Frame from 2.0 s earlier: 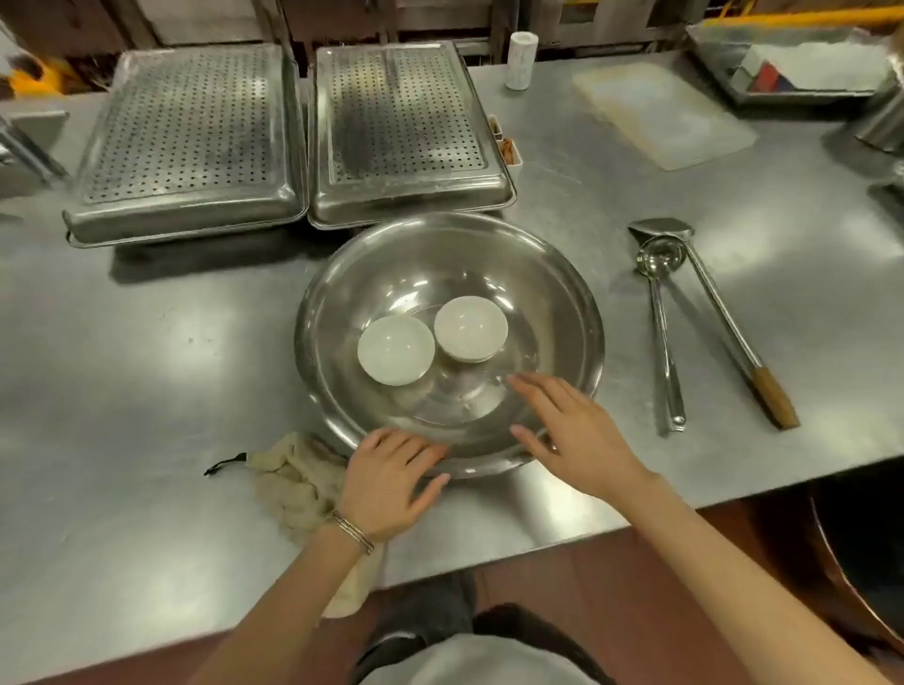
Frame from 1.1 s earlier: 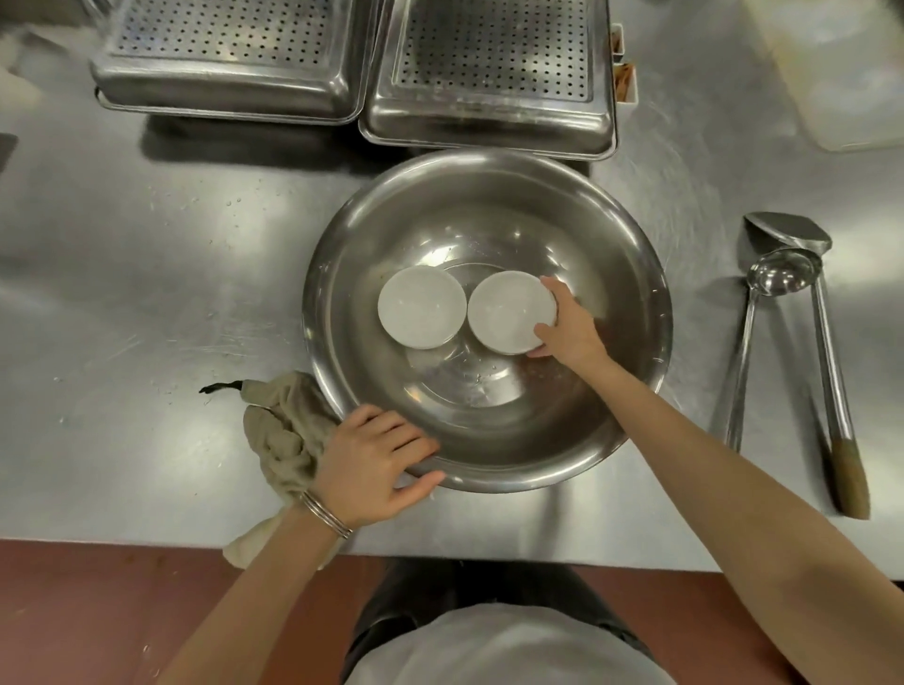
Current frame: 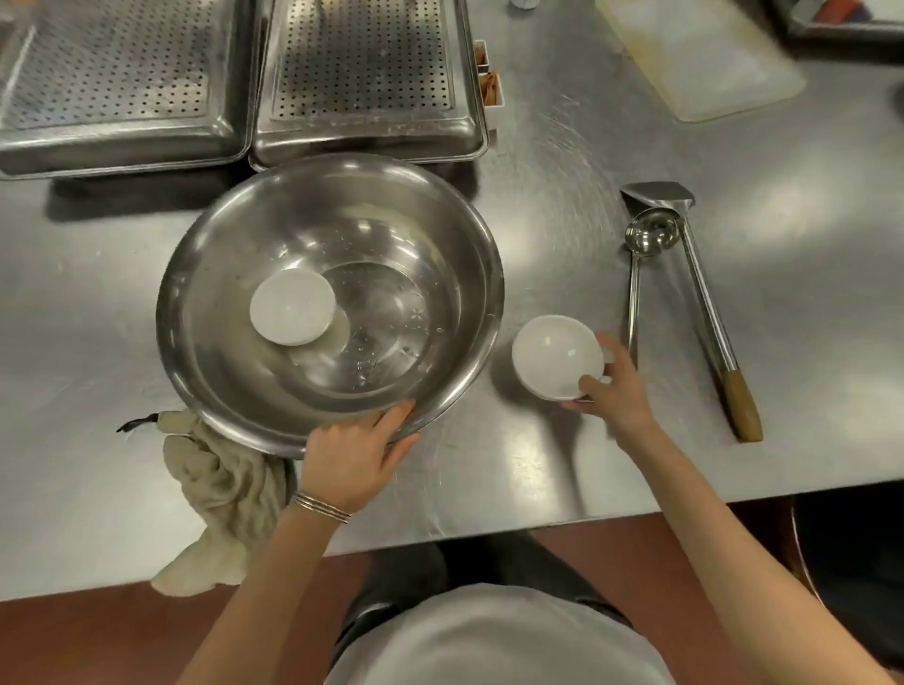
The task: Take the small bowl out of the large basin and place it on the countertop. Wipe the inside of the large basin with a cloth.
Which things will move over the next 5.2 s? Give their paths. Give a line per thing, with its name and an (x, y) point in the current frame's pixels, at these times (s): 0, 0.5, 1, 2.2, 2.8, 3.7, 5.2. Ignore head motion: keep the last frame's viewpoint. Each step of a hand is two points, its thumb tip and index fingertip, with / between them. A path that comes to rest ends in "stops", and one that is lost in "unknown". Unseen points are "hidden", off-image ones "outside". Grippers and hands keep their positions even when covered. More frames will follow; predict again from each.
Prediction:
small white bowl: (557, 357) (535, 359) stops
small white bowl: (292, 306) (292, 306) (292, 306) (353, 294) (535, 265) (528, 274) (528, 274)
beige cloth: (223, 497) (223, 497) (223, 497) (223, 497) (223, 497) (223, 497) (57, 504)
left hand: (414, 423)/(402, 401) (388, 428)/(381, 406) (271, 439)/(270, 419) (315, 423)/(324, 406) (447, 397)/(441, 353) (392, 429)/(397, 409) (112, 442)/(124, 378)
right hand: (580, 384)/(590, 339) (554, 377)/(573, 333) (386, 327)/(387, 288) (387, 309)/(400, 265) (564, 287)/(574, 254) (525, 304)/(533, 277) (80, 505)/(52, 423)

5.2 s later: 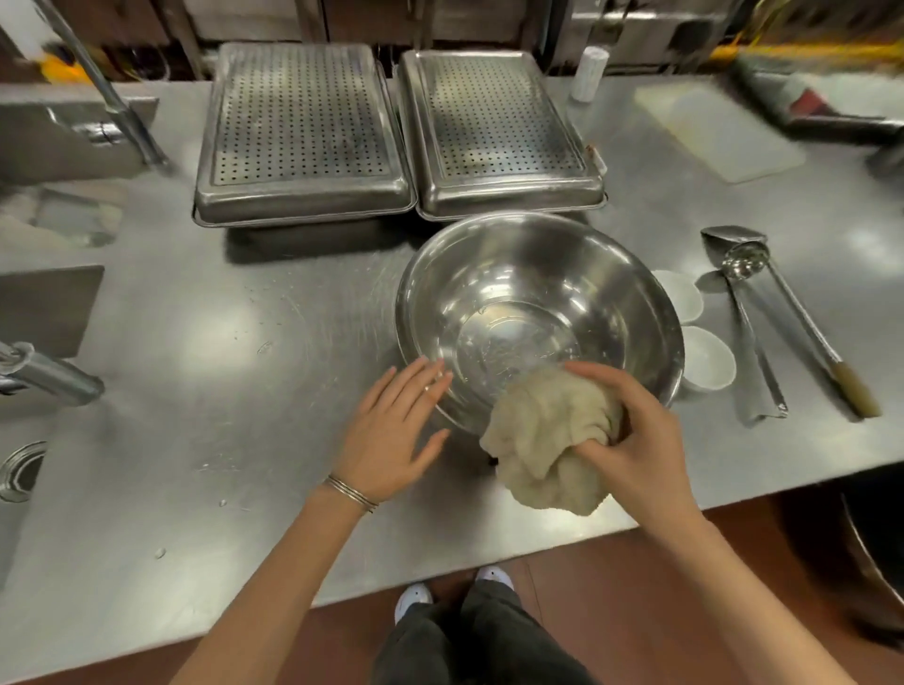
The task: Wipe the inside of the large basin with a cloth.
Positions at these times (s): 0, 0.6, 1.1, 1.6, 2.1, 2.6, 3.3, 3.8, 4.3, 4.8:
large stainless steel basin: (538, 328) (538, 328) (551, 341) (556, 344) (556, 346) (555, 342) (553, 338) (552, 346) (560, 359) (561, 364)
beige cloth: (551, 438) (550, 373) (510, 397) (470, 311) (481, 323) (448, 307) (461, 309) (493, 362) (502, 415) (507, 415)
left hand: (447, 426)/(447, 371) (465, 380)/(448, 352) (436, 364)/(430, 325) (422, 360)/(407, 301) (428, 358)/(395, 322) (432, 358)/(399, 318) (448, 376)/(395, 335) (435, 369)/(390, 327) (428, 385)/(397, 330) (430, 391)/(395, 347)
right hand: (567, 437)/(561, 369) (563, 373)/(550, 334) (515, 437)/(485, 382) (453, 318)/(462, 274) (473, 303)/(474, 268) (440, 295)/(440, 265) (448, 291)/(460, 272) (482, 349)/(478, 309) (517, 422)/(484, 406) (517, 412)/(486, 400)

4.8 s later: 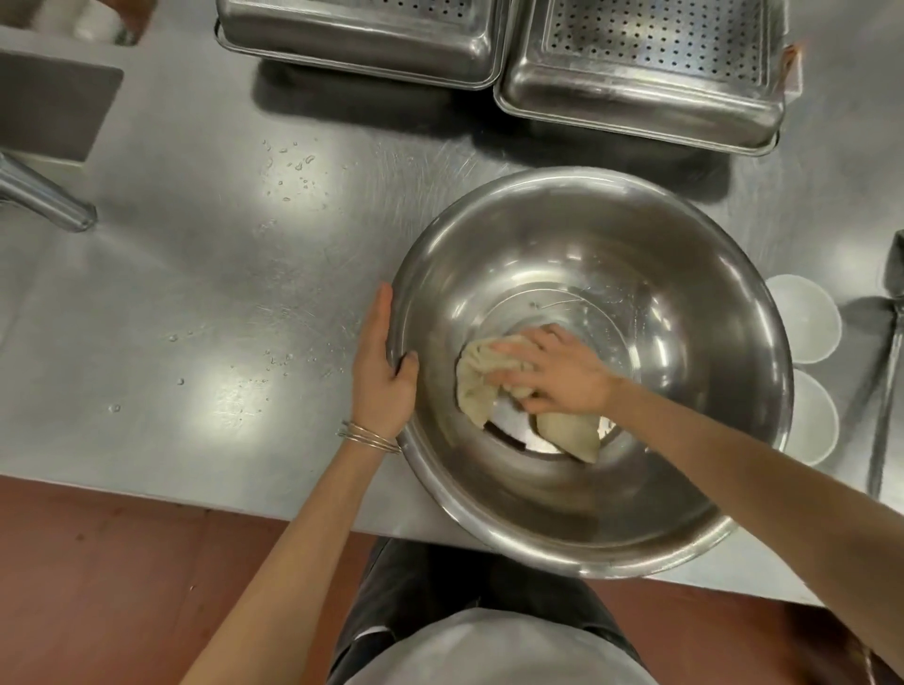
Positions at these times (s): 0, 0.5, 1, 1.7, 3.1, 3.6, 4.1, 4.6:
beige cloth: (511, 391) (492, 432) (489, 380) (472, 419) (488, 455) (514, 481) (586, 492) (620, 501)
left hand: (411, 351)/(383, 284) (411, 331)/(399, 266) (422, 399)/(386, 326) (417, 356)/(390, 285) (420, 375)/(398, 308) (420, 371)/(397, 307) (417, 357)/(411, 299) (458, 457)/(448, 462)
right hand: (518, 397)/(488, 371) (502, 470)/(469, 419) (487, 397)/(480, 353) (449, 413)/(439, 364) (456, 437)/(446, 409) (477, 513)/(467, 471) (595, 520)/(579, 482) (648, 547)/(633, 527)

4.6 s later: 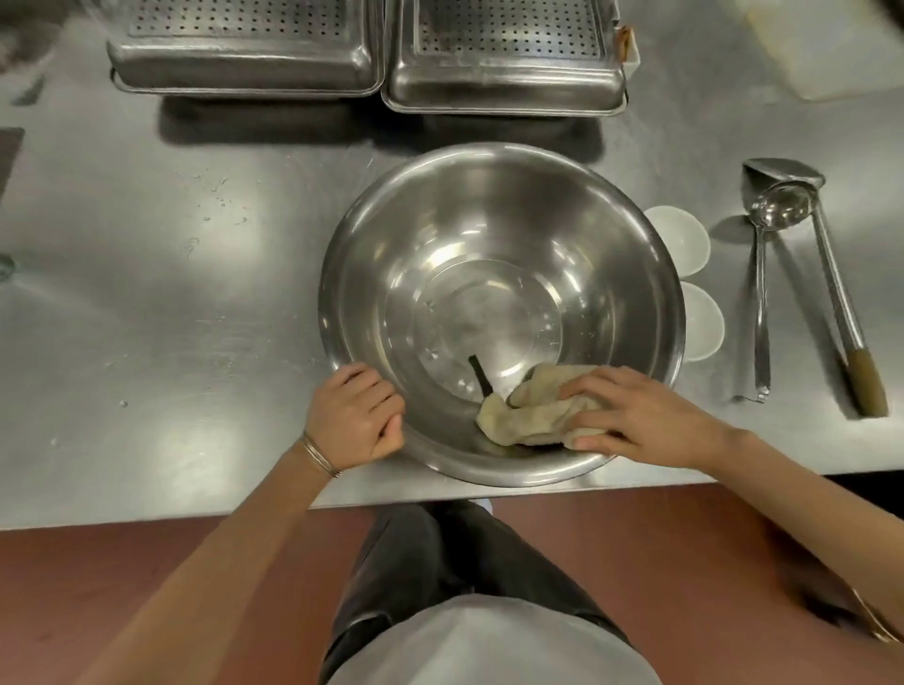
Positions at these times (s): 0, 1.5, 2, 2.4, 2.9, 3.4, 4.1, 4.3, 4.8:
large stainless steel basin: (501, 314) (541, 325) (538, 322) (536, 324) (532, 328) (532, 329) (521, 324) (507, 322) (507, 329)
beige cloth: (544, 407) (482, 332) (475, 354) (550, 325) (527, 367) (533, 366) (645, 423) (672, 377) (610, 389)
left hand: (393, 397)/(389, 409) (418, 401)/(421, 397) (409, 389)/(409, 400) (409, 384)/(407, 397) (402, 376)/(401, 388) (403, 377)/(401, 390) (437, 416)/(423, 431) (423, 405)/(411, 416) (426, 417)/(404, 431)
right hand: (570, 435)/(562, 429) (486, 369)/(473, 303) (438, 374)/(428, 351) (513, 332)/(509, 303) (490, 409)/(482, 376) (531, 380)/(503, 345) (628, 453)/(628, 423) (655, 397)/(663, 370) (601, 409)/(592, 393)

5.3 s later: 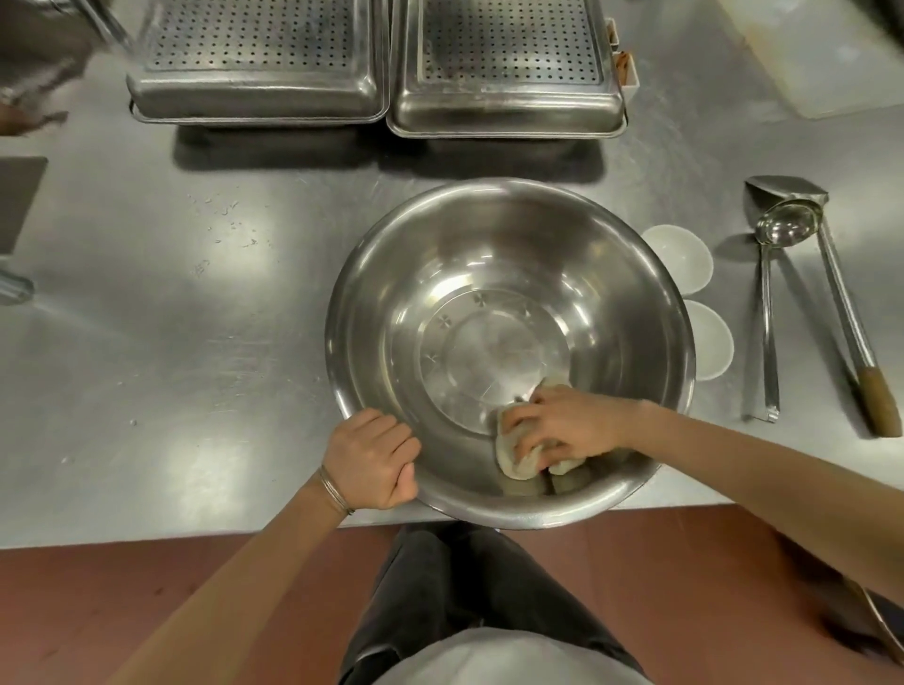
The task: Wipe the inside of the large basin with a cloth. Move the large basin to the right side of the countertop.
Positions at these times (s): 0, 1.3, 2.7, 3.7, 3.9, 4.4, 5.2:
large stainless steel basin: (510, 352) (510, 348) (506, 350) (399, 318) (395, 317) (401, 316) (532, 347)
beige cloth: (530, 442) (516, 316) (589, 382) (574, 403) (584, 382) stops
left hand: (411, 435)/(397, 452) (440, 469)/(427, 458) (447, 491)/(416, 459) (358, 429)/(364, 421) (304, 378)/(308, 353) (267, 315)/(207, 267) (353, 295)/(334, 227)
right hand: (533, 467)/(517, 460) (489, 321)/(493, 290) (604, 421)/(564, 394) (565, 355)/(576, 321) (527, 317)/(557, 264) (533, 284)/(556, 238) (731, 373)/(761, 324)

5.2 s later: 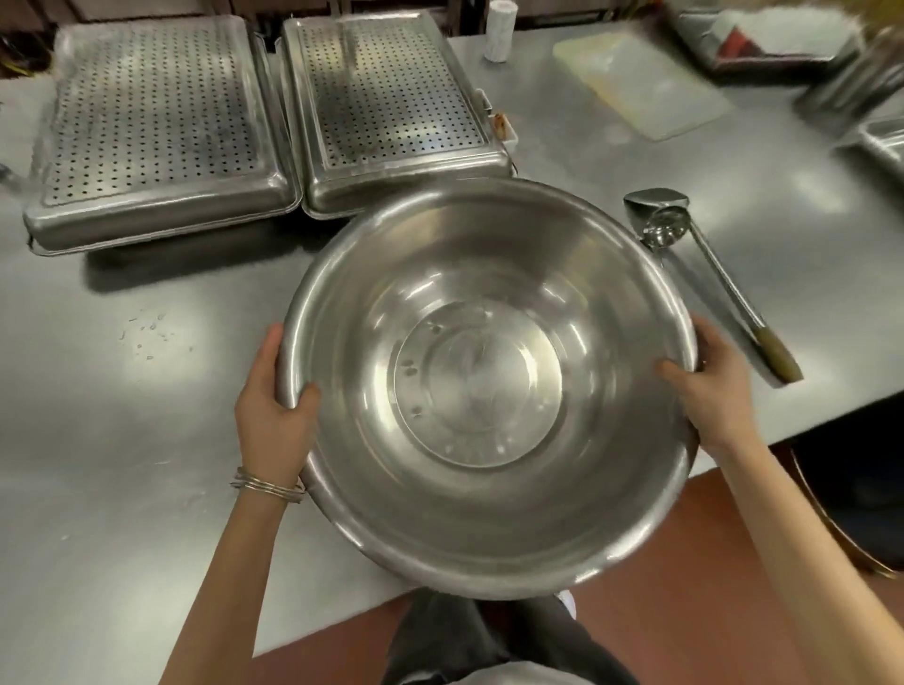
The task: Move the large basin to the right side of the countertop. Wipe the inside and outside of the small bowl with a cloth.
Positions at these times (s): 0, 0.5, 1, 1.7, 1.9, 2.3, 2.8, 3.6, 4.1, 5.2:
large stainless steel basin: (487, 387) (680, 444) (802, 410) (824, 269) (820, 234) (776, 205) (757, 215) (753, 192) stops
small white bowl: (622, 339) (622, 339) (622, 339) (622, 339) (622, 339) (622, 339) (622, 339) (622, 339) (622, 339) (584, 365)
beige cloth: (541, 402) (541, 402) (541, 402) (541, 402) (541, 402) (541, 402) (541, 402) (541, 402) (538, 397) (598, 422)
left hand: (309, 381)/(277, 322) (523, 413)/(503, 348) (687, 374)/(670, 315) (748, 216)/(731, 173) (756, 189)/(733, 152) (746, 172)/(723, 145) (743, 181)/(721, 155) (763, 239)/(727, 232) (605, 401)/(579, 370) (578, 346)/(557, 325)
right hand: (655, 365)/(665, 319) (891, 449)/outside outside outside outside outside (897, 160)/(900, 130) (872, 184)/(863, 164) (711, 352)/(696, 325) (602, 344)/(579, 325)

